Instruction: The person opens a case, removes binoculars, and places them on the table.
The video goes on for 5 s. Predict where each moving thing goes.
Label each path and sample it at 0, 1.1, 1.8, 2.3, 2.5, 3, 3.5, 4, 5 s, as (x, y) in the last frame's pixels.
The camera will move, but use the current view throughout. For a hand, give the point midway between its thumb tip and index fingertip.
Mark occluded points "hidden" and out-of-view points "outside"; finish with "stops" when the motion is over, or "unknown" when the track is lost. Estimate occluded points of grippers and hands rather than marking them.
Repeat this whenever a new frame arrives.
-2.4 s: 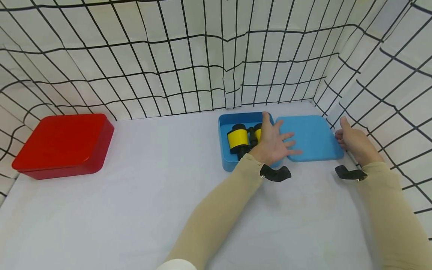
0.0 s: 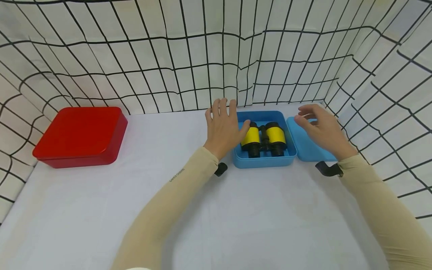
left hand: (233, 111) (227, 126) (224, 133) stops
right hand: (287, 113) (257, 135) (253, 139) stops

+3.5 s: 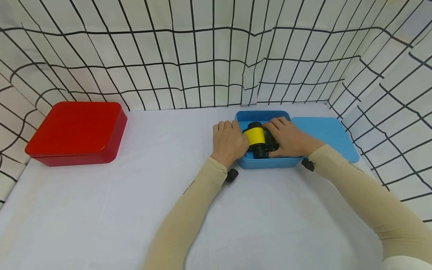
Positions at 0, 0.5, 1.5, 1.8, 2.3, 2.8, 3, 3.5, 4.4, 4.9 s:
yellow and black binoculars: (268, 138) (269, 138) (269, 138) (269, 138) (270, 138) (270, 138) (271, 137) (273, 135) (279, 135) (284, 134)
right hand: (256, 141) (256, 141) (256, 141) (256, 141) (257, 141) (258, 140) (260, 138) (261, 137) (267, 137) (271, 137)

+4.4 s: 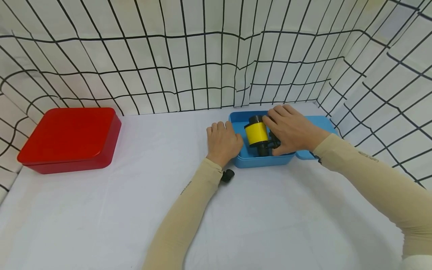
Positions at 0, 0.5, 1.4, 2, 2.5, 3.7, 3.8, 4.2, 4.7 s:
yellow and black binoculars: (271, 133) (275, 133) (282, 136) (285, 143) (286, 146) (282, 174) (282, 176) (281, 182) (280, 191)
right hand: (260, 136) (264, 136) (270, 139) (273, 145) (274, 148) (270, 174) (270, 176) (269, 182) (268, 191)

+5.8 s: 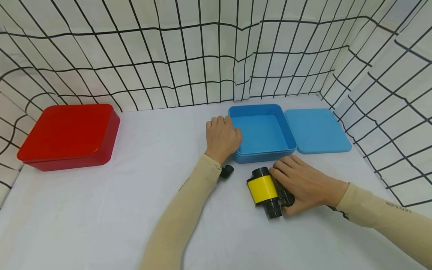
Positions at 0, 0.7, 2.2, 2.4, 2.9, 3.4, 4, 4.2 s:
left hand: (223, 130) (222, 130) (159, 116) (142, 116) (101, 110) (58, 112) (31, 124) (25, 127)
right hand: (267, 190) (266, 190) (221, 128) (212, 114) (188, 94) (164, 94) (153, 108) (150, 112)

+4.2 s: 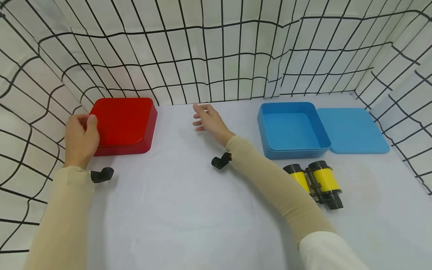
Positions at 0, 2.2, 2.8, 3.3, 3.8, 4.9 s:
red lidded box: (119, 124) (125, 128) (132, 129) (136, 130) (140, 132) (144, 137)
left hand: (83, 117) (89, 132) (92, 134) (94, 136) (99, 138) (103, 142)
right hand: (187, 107) (148, 126) (153, 129) (157, 131) (161, 133) (166, 140)

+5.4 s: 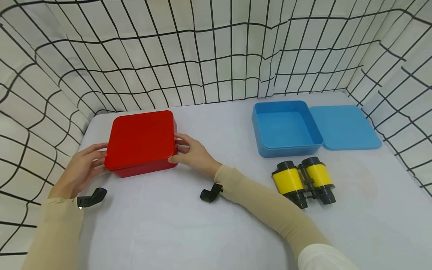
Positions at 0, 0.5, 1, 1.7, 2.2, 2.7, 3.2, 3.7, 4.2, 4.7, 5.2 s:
red lidded box: (141, 141) (144, 143) (147, 146) (152, 148) (155, 148) (157, 147) (158, 148) (160, 149) (162, 148) (159, 147) (158, 147)
left hand: (102, 147) (104, 150) (106, 152) (110, 154) (115, 154) (117, 153) (120, 152) (122, 153) (124, 150) (122, 150) (120, 148)
right hand: (163, 145) (166, 148) (169, 150) (174, 152) (178, 152) stops

